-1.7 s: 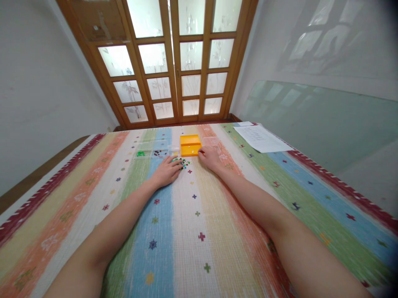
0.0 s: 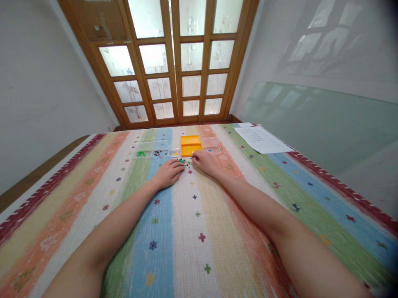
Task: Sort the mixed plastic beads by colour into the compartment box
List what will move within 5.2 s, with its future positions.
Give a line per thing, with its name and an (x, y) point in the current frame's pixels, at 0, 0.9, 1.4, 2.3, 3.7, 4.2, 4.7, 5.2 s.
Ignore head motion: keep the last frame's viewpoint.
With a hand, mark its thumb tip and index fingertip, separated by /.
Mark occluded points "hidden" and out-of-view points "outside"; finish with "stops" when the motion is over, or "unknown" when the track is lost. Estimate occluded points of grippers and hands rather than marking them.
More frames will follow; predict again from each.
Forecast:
brown bead: hidden hidden hidden hidden (169, 167) (165, 162) (158, 154) hidden
left hand: (181, 173)/(187, 170) (181, 174)/(187, 169) (182, 174)/(188, 170) (182, 174)/(188, 170) (171, 170)/(172, 170) (167, 164)/(168, 165) (155, 157)/(159, 156) (154, 157)/(156, 151)
right hand: (194, 159)/(193, 160) (195, 160)/(193, 160) (193, 163)/(192, 163) (191, 163)/(190, 163) (199, 153)/(197, 152) (198, 153)/(196, 153) (197, 154)/(195, 154) (196, 155)/(193, 155)

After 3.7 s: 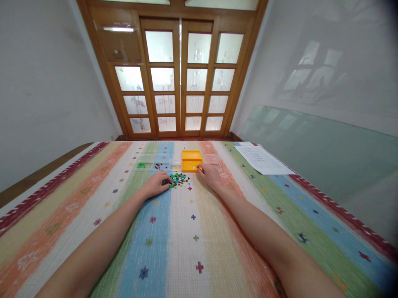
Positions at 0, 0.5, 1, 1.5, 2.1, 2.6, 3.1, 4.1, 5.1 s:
brown bead: (169, 181) (164, 176) (158, 167) hidden hidden hidden hidden hidden hidden
green bead: hidden hidden hidden hidden hidden hidden (169, 177) (168, 178) (145, 165)
left hand: (170, 185)/(171, 185) (167, 179)/(167, 179) (155, 170)/(159, 169) (154, 169)/(156, 163) (167, 181)/(171, 180) (168, 182)/(170, 182) (168, 181)/(170, 181) (168, 180)/(170, 180) (147, 168)/(148, 162)
right hand: (199, 169)/(197, 168) (198, 169)/(197, 169) (198, 170)/(195, 170) (196, 171)/(193, 171) (195, 174)/(193, 176) (195, 174)/(193, 175) (195, 174)/(193, 176) stops

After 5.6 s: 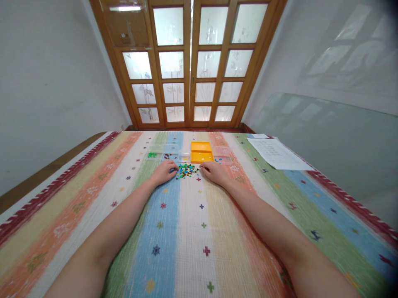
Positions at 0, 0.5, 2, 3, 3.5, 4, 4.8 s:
green bead: hidden hidden hidden (177, 170) (173, 163) (154, 155) hidden
left hand: (176, 172)/(179, 172) (177, 171)/(178, 172) (154, 154)/(153, 151) (176, 172)/(179, 172) (174, 164)/(174, 164) (154, 156)/(154, 154) (156, 157)/(158, 152)

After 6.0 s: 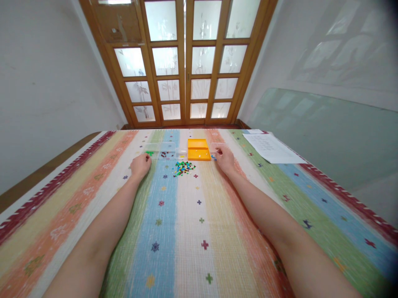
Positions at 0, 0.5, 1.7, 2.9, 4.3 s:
left hand: (150, 160)/(150, 161) (146, 154)/(147, 152) (176, 170)/(176, 171) (163, 160)/(165, 158) (181, 171)/(182, 171)
right hand: (218, 153)/(215, 149) (210, 157)/(207, 156) (204, 161)/(201, 161) stops

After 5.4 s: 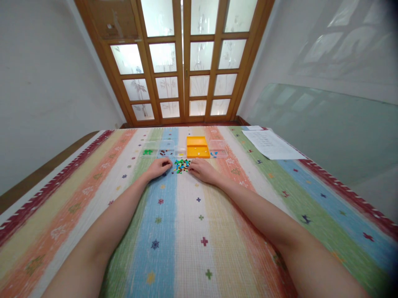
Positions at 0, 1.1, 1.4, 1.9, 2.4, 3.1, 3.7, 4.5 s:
blue bead: hidden hidden hidden hidden hidden (187, 170) (192, 163) (210, 152)
left hand: (171, 166)/(172, 168) (161, 158)/(161, 156) (158, 157)/(158, 155) (164, 158)/(166, 153) (178, 170)/(180, 169) (179, 170)/(182, 170) (175, 169)/(178, 167) (180, 173)/(180, 172)
right hand: (191, 170)/(190, 172) (210, 153)/(208, 153) (208, 154)/(206, 155) (206, 155)/(205, 156) (203, 159)/(201, 159) (188, 174)/(186, 173) (194, 165)/(194, 165) (210, 153)/(208, 153)

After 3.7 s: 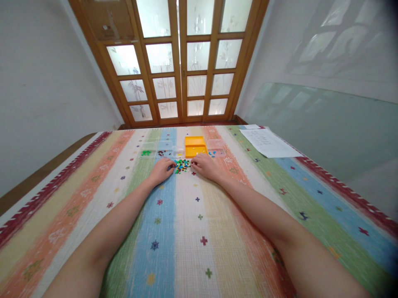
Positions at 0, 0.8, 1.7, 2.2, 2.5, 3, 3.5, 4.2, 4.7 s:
blue bead: (191, 163) (209, 151) hidden hidden hidden hidden hidden hidden hidden
green bead: hidden (177, 169) (164, 158) (145, 151) hidden hidden hidden hidden hidden
left hand: (174, 169)/(177, 168) (179, 173)/(178, 172) (165, 159)/(165, 159) (145, 153)/(145, 150) (158, 157)/(159, 155) (172, 168)/(173, 169) (171, 160)/(172, 160) (175, 153)/(175, 153) (178, 168)/(181, 167)
right hand: (192, 165)/(192, 165) (208, 153)/(206, 153) (206, 154)/(205, 154) (205, 155)/(204, 155) (204, 155)/(203, 156) (202, 158)/(201, 158) stops

